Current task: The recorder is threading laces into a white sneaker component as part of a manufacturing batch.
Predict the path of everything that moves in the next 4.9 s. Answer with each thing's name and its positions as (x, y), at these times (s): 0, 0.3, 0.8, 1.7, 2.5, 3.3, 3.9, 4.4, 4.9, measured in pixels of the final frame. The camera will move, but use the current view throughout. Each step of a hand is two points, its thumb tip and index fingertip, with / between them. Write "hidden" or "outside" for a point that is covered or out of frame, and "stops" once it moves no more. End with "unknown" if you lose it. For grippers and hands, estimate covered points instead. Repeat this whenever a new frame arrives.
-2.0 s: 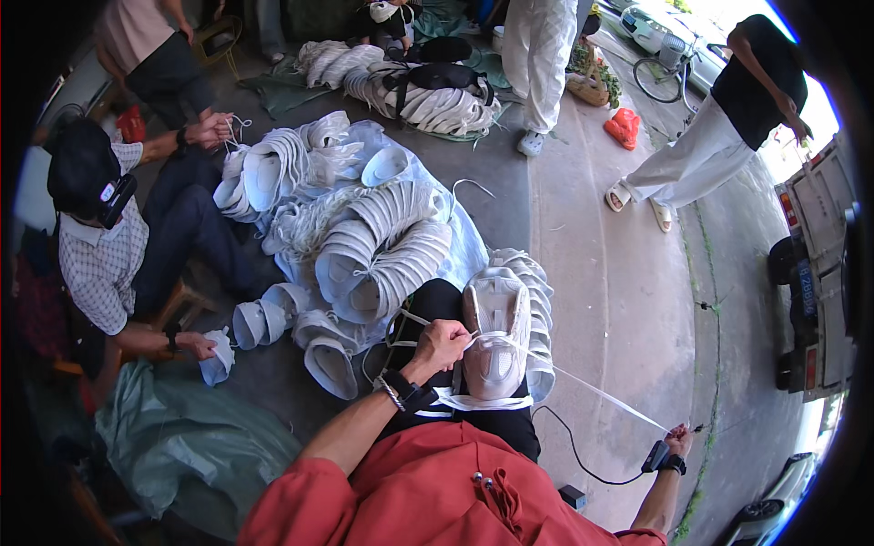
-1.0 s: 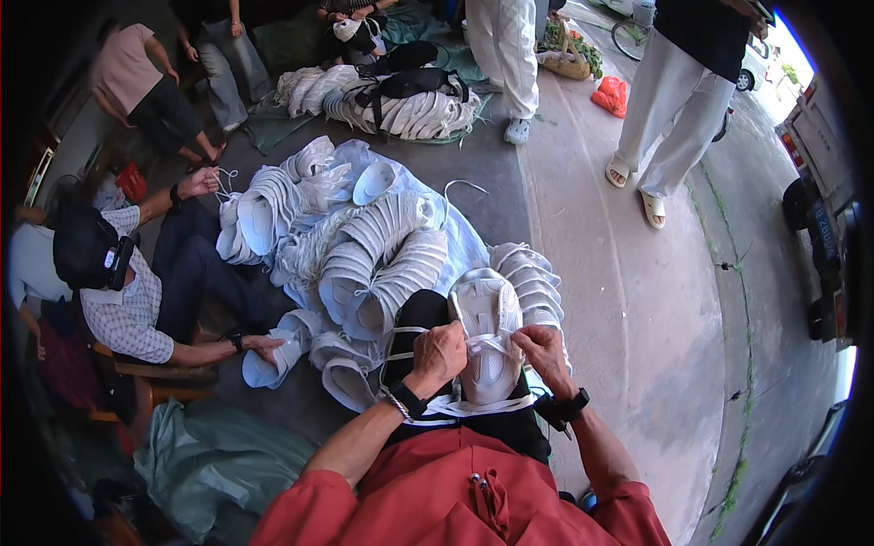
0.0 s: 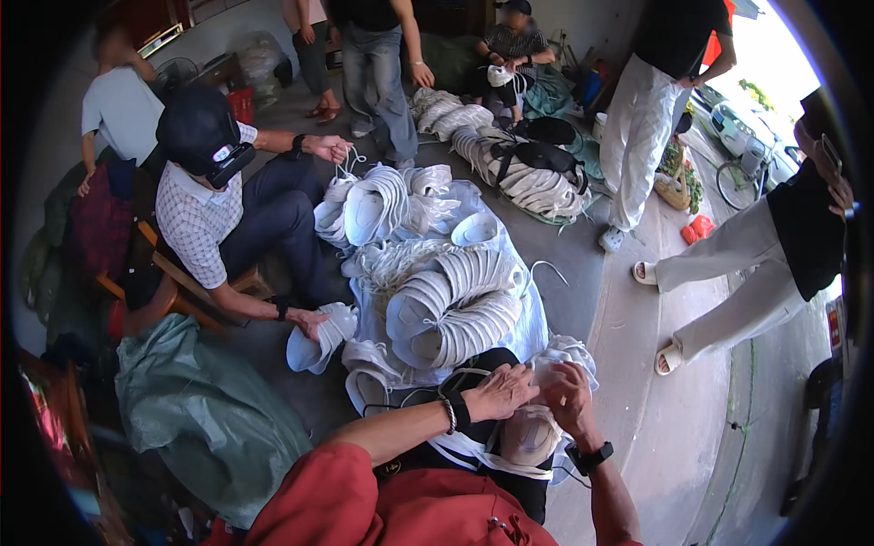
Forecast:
white sneaker upper: (535, 420) (529, 426) (538, 414) (543, 404) (542, 414) (530, 437) (509, 412) (481, 417) (488, 412)
white shoelace: (537, 400) (532, 405) (560, 400) (553, 400) (543, 410) (526, 419) (498, 403) (464, 413) (478, 406)
left hand: (518, 396)/(529, 389) (520, 396)/(526, 388) (547, 406)/(549, 395) (571, 404)/(566, 406) (557, 402)/(560, 408) (531, 399)/(528, 403) (316, 360)/(300, 357) (248, 462)/(215, 468) (213, 486)/(212, 499)
right hand: (549, 395)/(551, 389) (526, 401)/(527, 386) (577, 403)/(580, 401) (570, 410)/(571, 394) (567, 411)/(571, 404) (532, 417)/(521, 401) (509, 388)/(498, 403) (486, 397)/(483, 410) (497, 389)/(493, 401)

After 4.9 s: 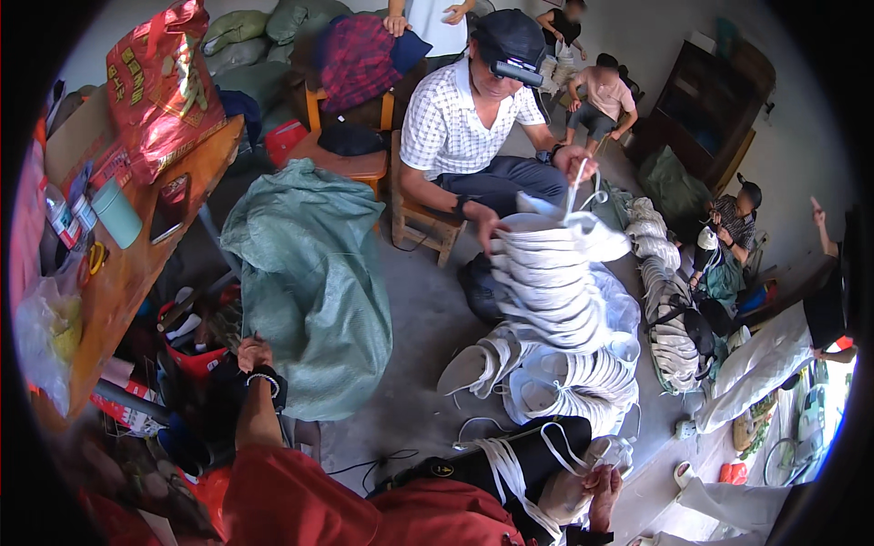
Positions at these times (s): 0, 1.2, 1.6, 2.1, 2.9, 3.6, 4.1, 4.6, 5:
white sneaker upper: (587, 478) (587, 480) (589, 487) (595, 497) (595, 513) (598, 516) (600, 510) (610, 497) (610, 492)
white shoelace: (584, 470) (584, 472) (585, 479) (588, 494) (597, 503) (601, 507) (601, 500) stops
green woven sack: (311, 287) (334, 305) (339, 301) (337, 307) (374, 329) (346, 306) stops
left hand: (261, 338)/(246, 345) (430, 413)/(410, 421) (302, 309)/(260, 302) (382, 259)/(384, 259) (583, 419)/(572, 392) (574, 336)/(564, 313) (609, 222)/(576, 211) (602, 122)/(587, 139) (611, 136)/(583, 154)
right hand: (609, 466)/(596, 472) (607, 472)/(598, 470) (606, 479)/(597, 481) (610, 495)/(600, 494) (617, 502)/(602, 506) (619, 508)/(605, 511) (619, 503)/(604, 506) (619, 498)/(607, 498) (615, 498)/(603, 498)

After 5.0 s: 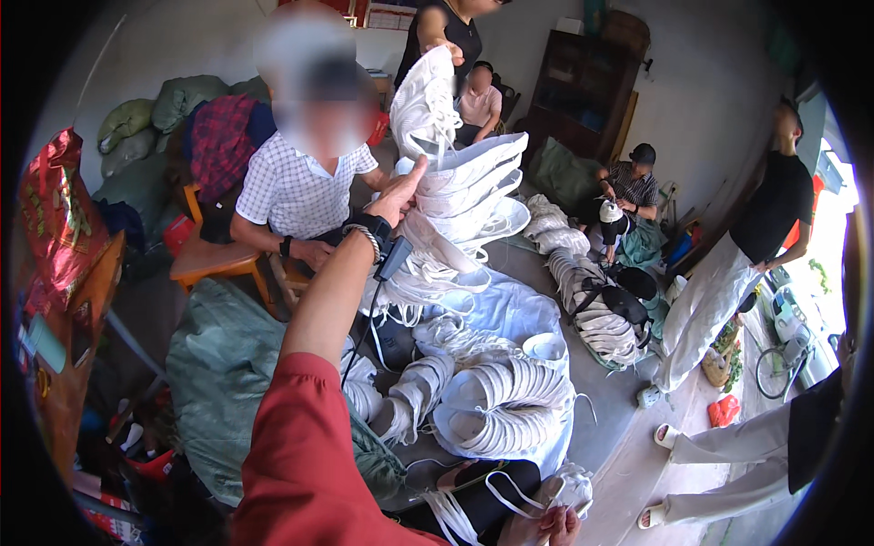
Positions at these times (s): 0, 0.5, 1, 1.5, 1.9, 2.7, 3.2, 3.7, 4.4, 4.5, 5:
white sneaker upper: (553, 505) (557, 501) (546, 513) (542, 516) (551, 516) (539, 513) (562, 523) (548, 517) stops
white shoelace: (541, 511) (545, 507) (543, 511) (537, 510) (564, 518) (636, 503) (687, 466) (574, 489) (565, 507) (557, 507) (558, 511)
left hand: (422, 158)/(411, 185) (470, 216)/(462, 228) (421, 333)/(422, 336) (517, 483)/(517, 478) (546, 511)/(554, 501) outside (599, 519)/(600, 508) (597, 454)/(593, 472) (530, 430)/(533, 440) (505, 424)/(509, 431) (380, 353)/(383, 356)
right hand: (561, 510)/(549, 512) (560, 509)/(548, 511) (564, 507)/(549, 515) (576, 511)/(560, 516) (609, 521)/(590, 528) (705, 455)/(683, 466) (701, 482)/(673, 492) (560, 522)/(568, 502) (635, 517)/(627, 513) (640, 520)/(636, 514) outside

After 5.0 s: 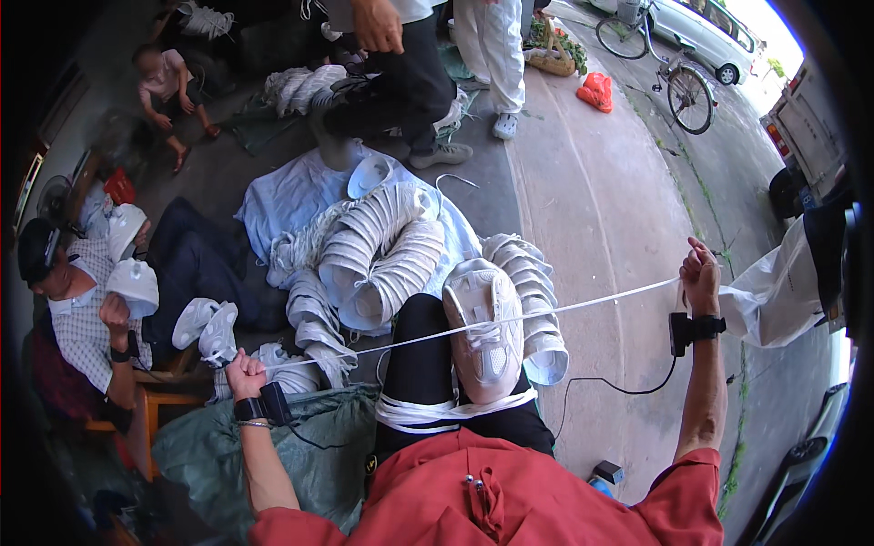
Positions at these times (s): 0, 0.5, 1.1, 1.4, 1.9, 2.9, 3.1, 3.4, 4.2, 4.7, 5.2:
left hand: (238, 351)/(240, 351) (447, 328)/(441, 329) (472, 331)/(473, 327) (476, 329)/(475, 323) (472, 331)/(474, 322) (470, 335)/(468, 326) (461, 338)/(463, 330) (449, 322)/(445, 322) (471, 329)/(468, 323) (462, 328)/(466, 313) (452, 326)/(452, 318)
right hand: (695, 248)/(687, 238) (514, 320)/(508, 320) (497, 325)/(502, 323) (495, 326)/(500, 325) (493, 326)/(502, 326) (493, 331)/(499, 328) (505, 315)/(505, 311) (508, 318)/(503, 311) (495, 314)/(504, 311) (495, 319)/(503, 317) (508, 320)/(516, 316)

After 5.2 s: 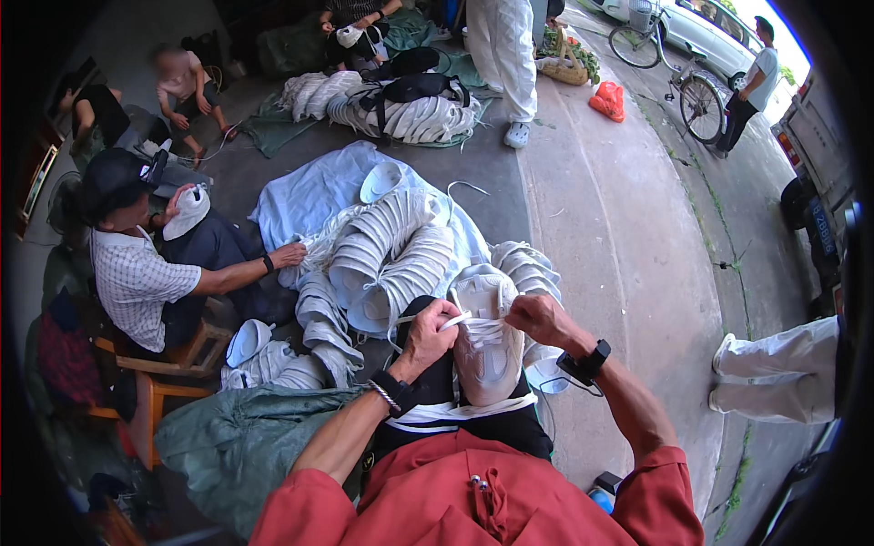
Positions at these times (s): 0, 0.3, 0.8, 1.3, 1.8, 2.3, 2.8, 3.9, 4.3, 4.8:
white shoelace: (479, 325) (477, 325) (480, 322) (484, 324) (484, 318) (490, 322) (483, 324) (472, 325) (469, 325) (440, 318)
left hand: (454, 326)/(455, 317) (464, 332)/(460, 326) (463, 333)/(466, 329) (467, 335)/(472, 329) (471, 339)/(475, 333) (472, 338)/(475, 334) (468, 337)/(470, 335) (463, 332)/(459, 335) (456, 330)/(456, 333) (304, 314)/(313, 313)
right hand: (510, 321)/(519, 318) (500, 328)/(503, 318) (492, 311)/(501, 310) (497, 312)/(498, 302) (499, 304)/(500, 287) (498, 301)/(502, 287) (491, 302)/(499, 291) (496, 298)/(502, 294) (499, 301)/(501, 298) (511, 320)/(522, 320)

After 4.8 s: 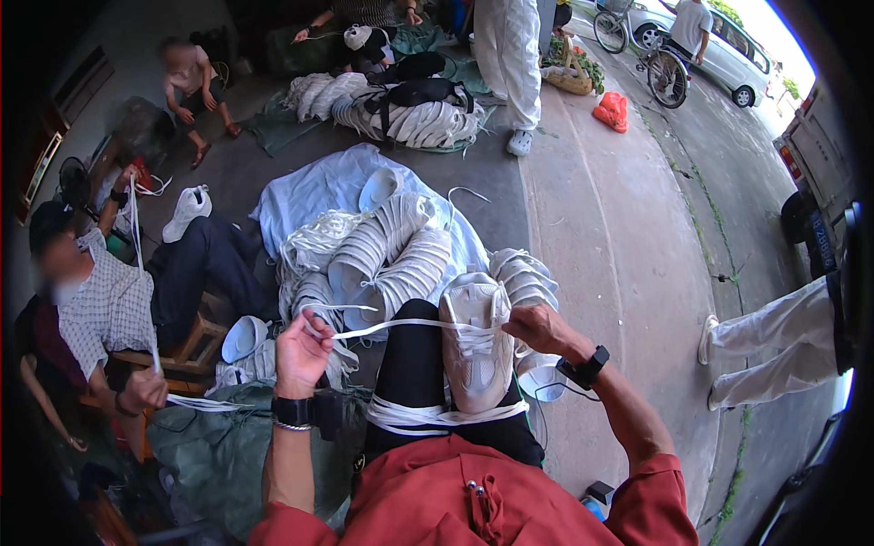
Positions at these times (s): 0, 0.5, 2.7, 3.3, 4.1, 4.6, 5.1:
white shoelace: (434, 324) (430, 339) (474, 338) (475, 332) (474, 340) stops
left hand: (299, 314)/(308, 313) (238, 333)/(243, 332) (472, 342)/(470, 337) (469, 345)/(465, 341) (460, 337)/(457, 332) (463, 339)/(461, 332) (470, 341)/(460, 334)
right hand: (506, 327)/(517, 328) (531, 312)/(533, 318) (484, 343)/(488, 338) (495, 338)/(501, 337) (491, 338)/(487, 333) (484, 348)/(487, 337) (483, 348)/(488, 342)

